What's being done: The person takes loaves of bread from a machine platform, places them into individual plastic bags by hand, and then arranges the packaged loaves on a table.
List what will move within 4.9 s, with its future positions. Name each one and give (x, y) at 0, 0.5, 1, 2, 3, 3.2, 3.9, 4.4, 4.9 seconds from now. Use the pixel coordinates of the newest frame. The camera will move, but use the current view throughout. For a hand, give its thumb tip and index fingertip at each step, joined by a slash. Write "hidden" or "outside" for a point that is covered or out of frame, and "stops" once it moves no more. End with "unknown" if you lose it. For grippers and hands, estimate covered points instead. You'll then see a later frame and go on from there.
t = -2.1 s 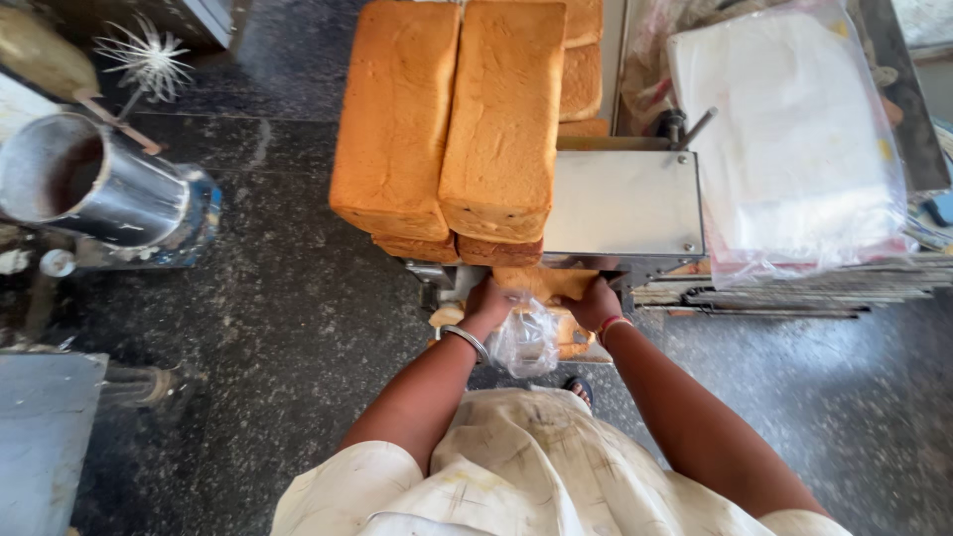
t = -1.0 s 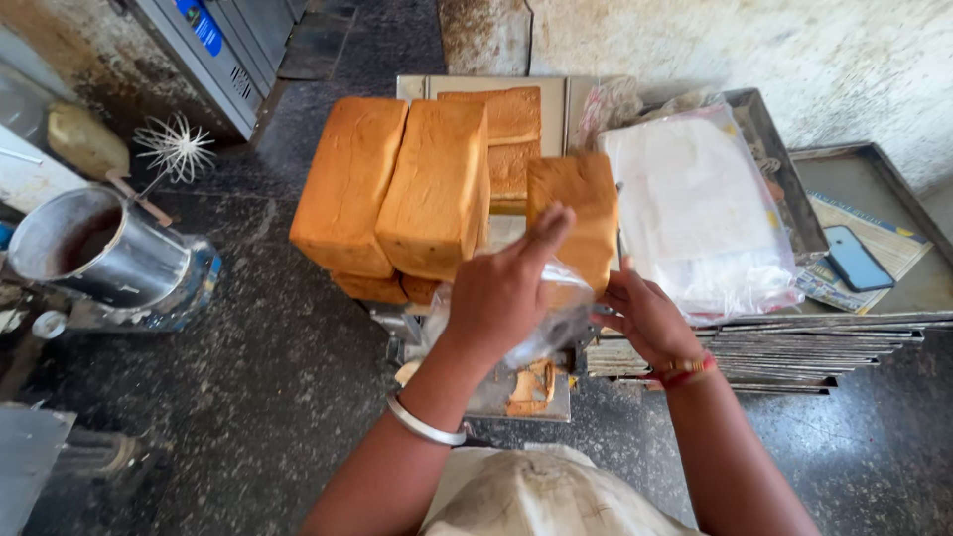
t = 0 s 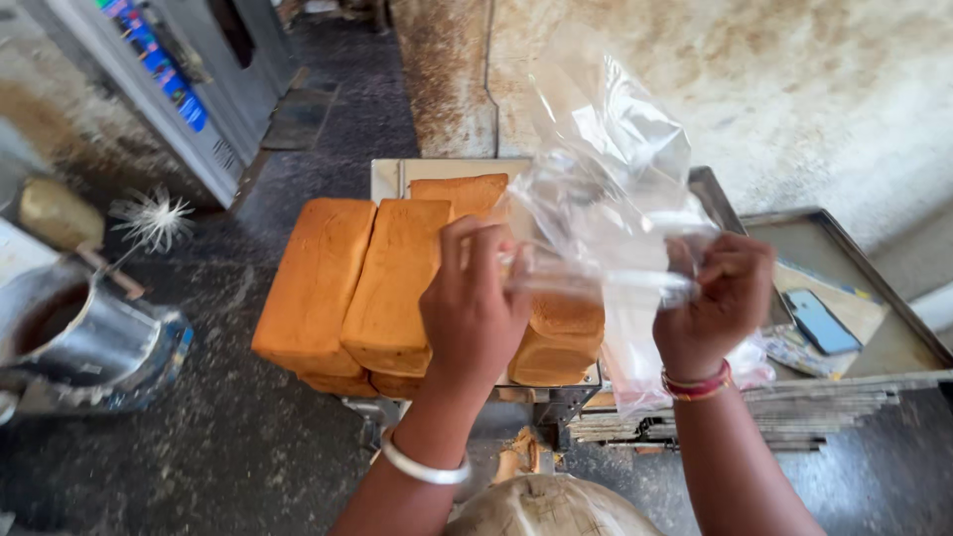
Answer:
sliced bread loaf: (560, 335) (560, 335) (560, 335) (560, 335) (556, 316) (553, 324) (537, 401) outside outside
clear plastic bag: (603, 194) (578, 220) (566, 248) (589, 268) (564, 309) (560, 315) (544, 396) outside outside
left hand: (524, 250)/(503, 243) (526, 285)/(525, 276) (510, 350)/(517, 336) (512, 329)/(520, 339) (587, 379)/(535, 286) (573, 395)/(524, 300) (500, 453)/(494, 429) outside outside
right hand: (680, 247)/(701, 271) (631, 269)/(642, 262) (617, 352)/(617, 343) (631, 370)/(623, 340) (602, 365)/(566, 320) (547, 411)/(547, 357) (550, 439)/(536, 418) outside outside

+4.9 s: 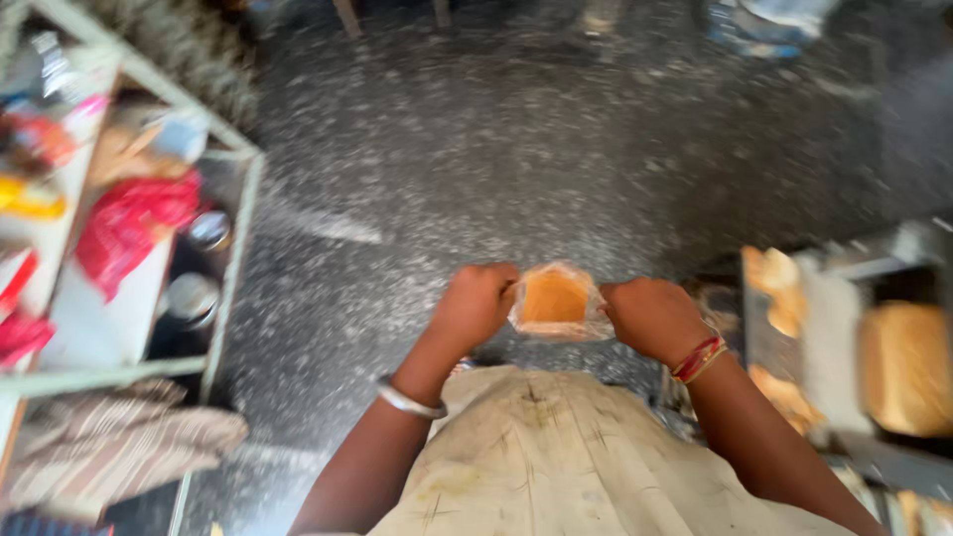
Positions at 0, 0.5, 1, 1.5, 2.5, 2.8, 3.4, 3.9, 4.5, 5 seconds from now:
sliced bread loaf: (555, 299) (316, 318) outside outside outside hidden hidden hidden hidden hidden
clear plastic bag: (555, 302) (304, 311) outside outside outside hidden hidden hidden hidden hidden
left hand: (511, 288)/(516, 282) (246, 294)/(227, 287) outside outside outside outside outside outside outside outside
right hand: (609, 313)/(613, 310) (357, 270)/(358, 270) outside outside outside outside outside outside outside outside

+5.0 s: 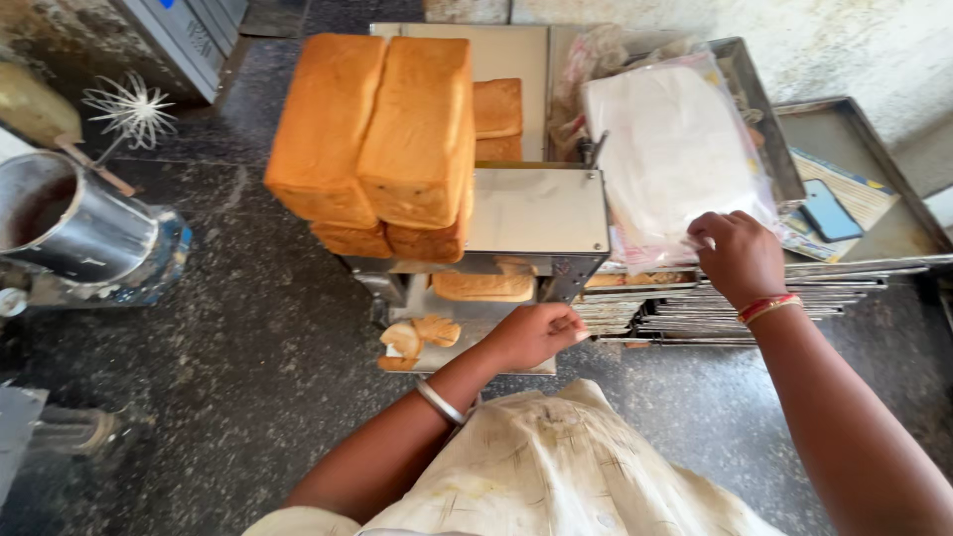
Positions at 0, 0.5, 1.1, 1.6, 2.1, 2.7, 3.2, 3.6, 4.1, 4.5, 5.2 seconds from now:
sliced bread loaf: (482, 284) (482, 284) (482, 284) (482, 284) (482, 284) (482, 284) (477, 287) (475, 289) (472, 289) (476, 290) (577, 126)
clear plastic bag: hidden (735, 206) (820, 315) (614, 379) (460, 360) (434, 346) (464, 330) (466, 325) (465, 326) (465, 331) (583, 228)
left hand: (582, 336)/(577, 330) (736, 251)/(723, 225) (676, 183)/(671, 186) (524, 336)/(522, 359) (409, 382)/(397, 377) (404, 319)/(397, 269) (453, 286)/(453, 272) (444, 293)/(438, 280) (438, 299)/(428, 273) (439, 308)/(429, 288) (545, 157)/(581, 120)
right hand: (699, 237)/(693, 229) (769, 221)/(783, 216) (882, 370)/(889, 371) (692, 348)/(702, 345) (523, 346)/(513, 328) (477, 321)/(498, 297) (499, 277)/(515, 271) (491, 279)/(518, 277) (485, 283)/(513, 284) (490, 295)/(529, 277) (596, 191)/(571, 190)

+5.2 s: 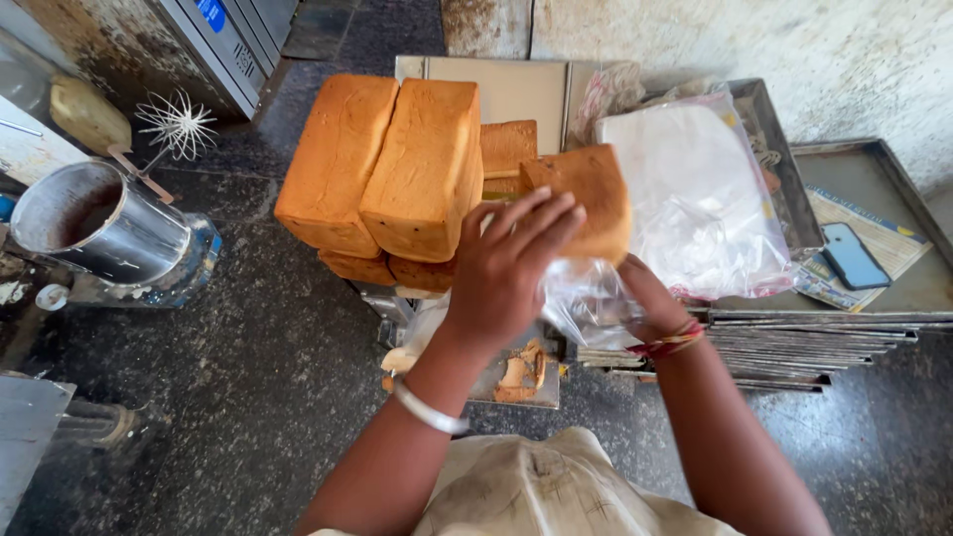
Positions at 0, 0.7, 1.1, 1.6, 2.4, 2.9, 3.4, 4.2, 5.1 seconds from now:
sliced bread loaf: (581, 201) (572, 220) (572, 220) (572, 220) (572, 220) (572, 220) (566, 213) (511, 301) outside
clear plastic bag: (581, 302) (609, 214) (693, 32) (562, 22) (513, 164) (554, 206) (567, 205) (514, 306) outside
left hand: (541, 240)/(577, 210) (506, 192)/(529, 137) outside (534, 113)/(551, 55) (509, 227)/(509, 215) (502, 279)/(504, 262) (566, 256)/(537, 192) (535, 348)/(512, 304) outside
right hand: (601, 259)/(577, 253) (661, 220)/(741, 186) (822, 9)/(823, 25) (666, 133)/(665, 123) (622, 252)/(620, 234) (610, 277)/(606, 269) (612, 212)/(576, 198) (533, 339)/(508, 312) outside

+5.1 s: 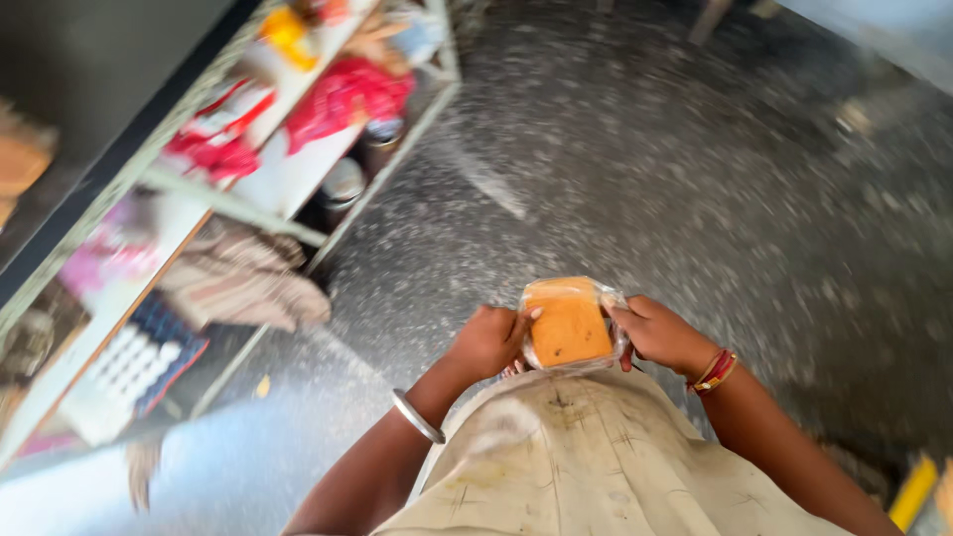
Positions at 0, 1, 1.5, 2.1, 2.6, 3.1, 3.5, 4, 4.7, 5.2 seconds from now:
sliced bread loaf: (567, 322) (126, 313) outside outside hidden hidden hidden hidden hidden hidden
clear plastic bag: (572, 320) (76, 306) outside outside hidden hidden hidden hidden hidden hidden
left hand: (535, 309)/(519, 344) outside outside outside (151, 427)/(139, 436) (497, 392)/(495, 408) (605, 493)/(609, 508) outside outside outside
right hand: (612, 309)/(607, 329) (121, 274)/(133, 286) outside outside (115, 401)/(85, 434) (411, 488)/(422, 519) outside outside outside outside

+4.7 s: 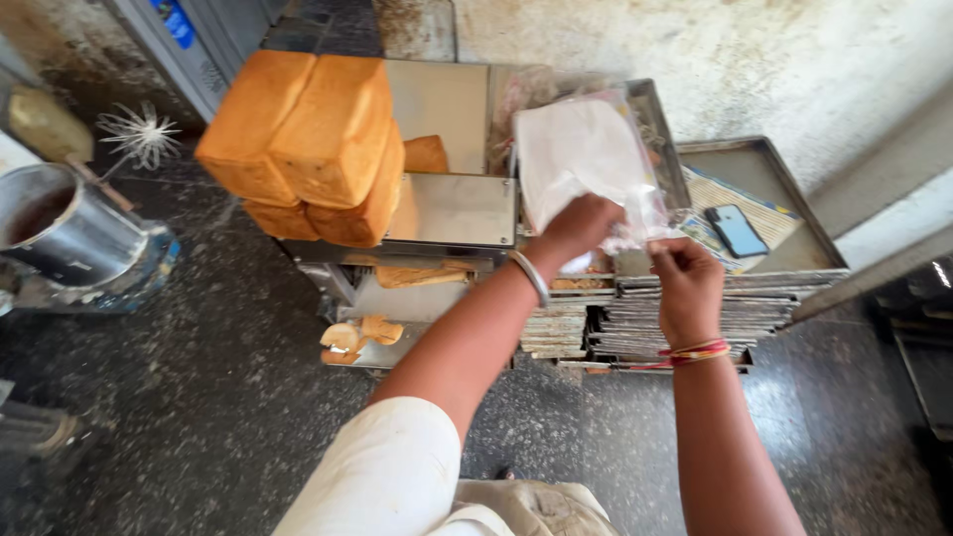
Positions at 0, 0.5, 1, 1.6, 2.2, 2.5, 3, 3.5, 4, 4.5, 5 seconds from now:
clear plastic bag: (640, 220) (561, 360) (371, 344) (265, 263) (268, 284) (287, 306) (382, 308) (388, 305) (389, 302) (379, 307) (385, 318)
whole golden bread loaf: (337, 130) (337, 130) (337, 130) (337, 130) (325, 116) (392, 56) (373, 116) (373, 112) (377, 99) (381, 114) (357, 82)
left hand: (609, 222)/(622, 222) (582, 234)/(566, 225) (259, 362)/(266, 367) (224, 259)/(227, 256) (280, 271)/(299, 265) (302, 286)/(321, 275) (369, 297)/(368, 294) (372, 291)/(375, 284) (369, 284)/(372, 283) (364, 287)/(365, 291) (369, 302)/(377, 290)
right hand: (651, 244)/(651, 244) (677, 368)/(686, 370) (443, 317)/(454, 313) (207, 148)/(206, 95) (264, 101)/(294, 84) (392, 19)/(386, 12) (345, 117)/(335, 87) (346, 116)/(338, 83) (352, 103)/(355, 86) (367, 124)/(366, 96) (426, 186)/(412, 208)

